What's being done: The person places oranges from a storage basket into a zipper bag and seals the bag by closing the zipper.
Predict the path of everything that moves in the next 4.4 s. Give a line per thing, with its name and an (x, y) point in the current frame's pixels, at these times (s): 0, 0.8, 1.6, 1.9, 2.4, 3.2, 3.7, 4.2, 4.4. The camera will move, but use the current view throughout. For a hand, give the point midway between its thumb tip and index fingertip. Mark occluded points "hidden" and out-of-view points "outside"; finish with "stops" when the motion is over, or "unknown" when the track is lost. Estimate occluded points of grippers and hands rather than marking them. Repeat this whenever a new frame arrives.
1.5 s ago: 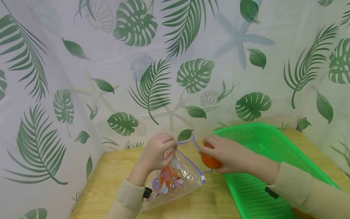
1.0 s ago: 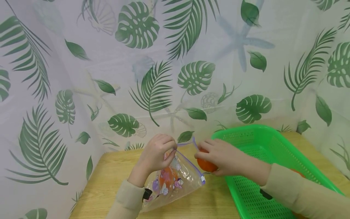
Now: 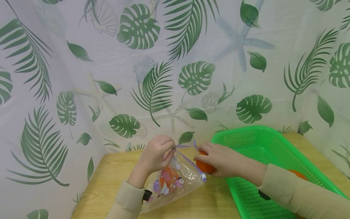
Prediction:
orange: (206, 162) (185, 176) stops
right hand: (205, 163) (207, 161) (214, 162) (219, 162) (226, 161) (239, 164) (244, 164) (249, 162) (251, 162)

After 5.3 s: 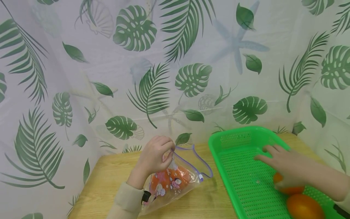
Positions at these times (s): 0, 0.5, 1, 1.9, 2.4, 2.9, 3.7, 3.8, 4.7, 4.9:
orange: (288, 183) (288, 183) (288, 183) hidden hidden hidden (266, 175) (264, 174) (254, 170) (252, 169)
right hand: (262, 167) (267, 171) (270, 174) unknown

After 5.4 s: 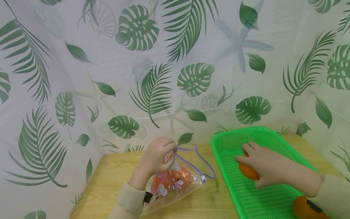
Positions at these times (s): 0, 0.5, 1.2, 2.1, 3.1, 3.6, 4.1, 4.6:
orange: (250, 167) (243, 165) (232, 162) (221, 159) (209, 158) (202, 157) (197, 159) (193, 161)
right hand: (244, 166) (239, 164) (230, 161) (219, 158) (208, 157) (202, 157) (198, 160) (195, 162)

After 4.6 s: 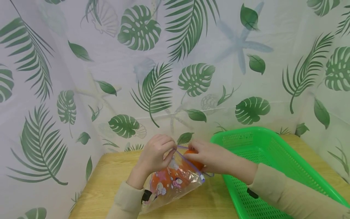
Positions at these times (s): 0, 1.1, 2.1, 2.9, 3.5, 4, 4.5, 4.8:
orange: (194, 160) (194, 174) stops
right hand: (195, 161) (209, 160) (224, 161) (234, 164) (244, 166) (249, 167) (257, 169) (261, 172)

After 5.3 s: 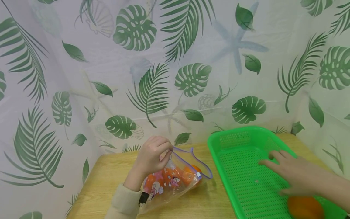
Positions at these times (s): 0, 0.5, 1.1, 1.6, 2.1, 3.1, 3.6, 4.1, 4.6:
orange: (305, 207) (305, 207) (305, 207) (305, 207) (305, 207) (301, 206) (298, 203) (294, 197) (287, 191)
right hand: (266, 173) (272, 178) (278, 183) (280, 187) (282, 192) (281, 198) (279, 196) (279, 189) (275, 183)

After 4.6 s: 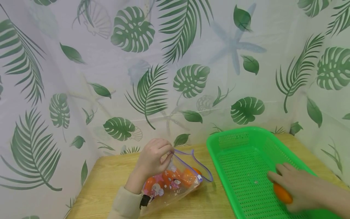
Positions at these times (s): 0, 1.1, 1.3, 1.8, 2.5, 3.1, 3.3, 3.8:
orange: (286, 192) (273, 178) (269, 176) (266, 172) (256, 168) (247, 166) (244, 165) (238, 163)
right hand: (274, 184) (262, 174) (260, 173) (257, 170) (248, 167) (241, 164) (238, 164) (234, 162)

